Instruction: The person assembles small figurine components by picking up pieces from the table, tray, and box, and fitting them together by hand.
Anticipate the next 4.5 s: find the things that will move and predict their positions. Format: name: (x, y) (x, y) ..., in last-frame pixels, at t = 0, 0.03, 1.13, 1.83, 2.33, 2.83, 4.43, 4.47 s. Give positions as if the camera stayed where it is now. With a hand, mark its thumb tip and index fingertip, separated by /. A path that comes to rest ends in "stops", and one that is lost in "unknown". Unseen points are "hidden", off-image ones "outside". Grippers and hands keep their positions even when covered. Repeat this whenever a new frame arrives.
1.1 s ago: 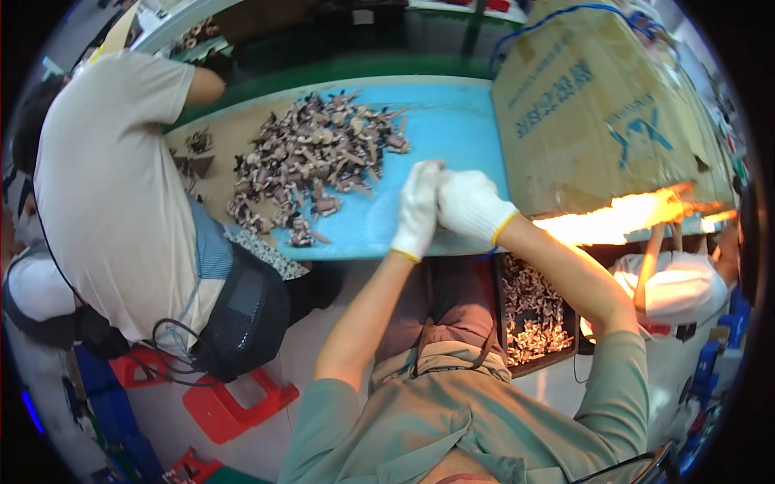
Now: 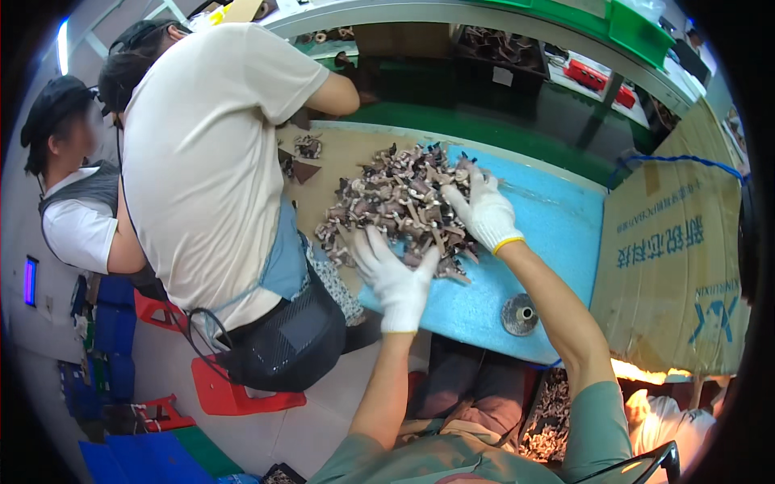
pile of brown figurines: (400, 206) (396, 203) (368, 189) stops
left hand: (433, 250)/(369, 227) (426, 242)/(364, 221) (484, 282)/(491, 270) (485, 281)/(491, 274) (482, 283)/(489, 272) (531, 396)/(532, 389) (516, 301)/(518, 300) (516, 302)/(519, 300)
right hand: (448, 188)/(478, 166) (441, 186)/(471, 164) (582, 399)/(579, 387) (639, 290)/(637, 283) (646, 305)/(644, 306) (535, 410)/(540, 401) (542, 332)/(545, 306) (538, 318)/(548, 295)

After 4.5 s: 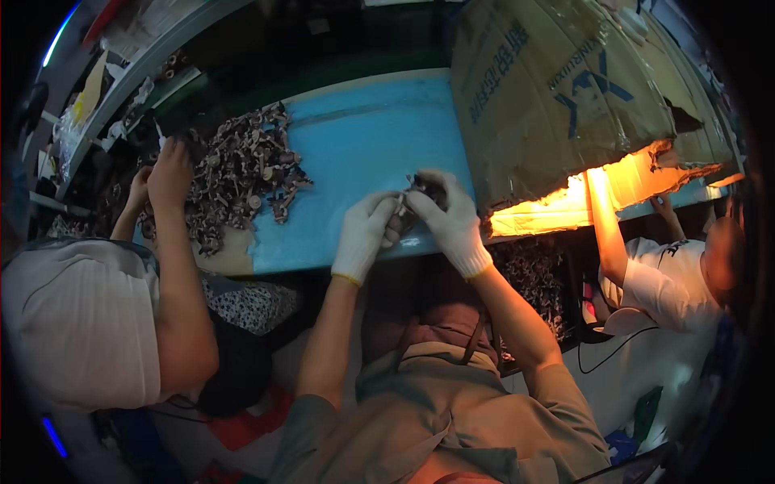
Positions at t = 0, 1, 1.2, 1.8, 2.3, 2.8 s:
small brown figurine: (409, 201) hidden hidden hidden hidden (404, 176)
left hand: (390, 200)/(398, 200) (385, 176)/(392, 169) (387, 175)/(398, 169) (391, 182)/(400, 171) (390, 186)/(409, 181) (354, 184)/(371, 178)
right hand: (411, 203)/(419, 180) (398, 210)/(406, 184) (401, 207)/(409, 186) (409, 211)/(414, 194) (409, 216)/(413, 202) (392, 178)/(402, 185)

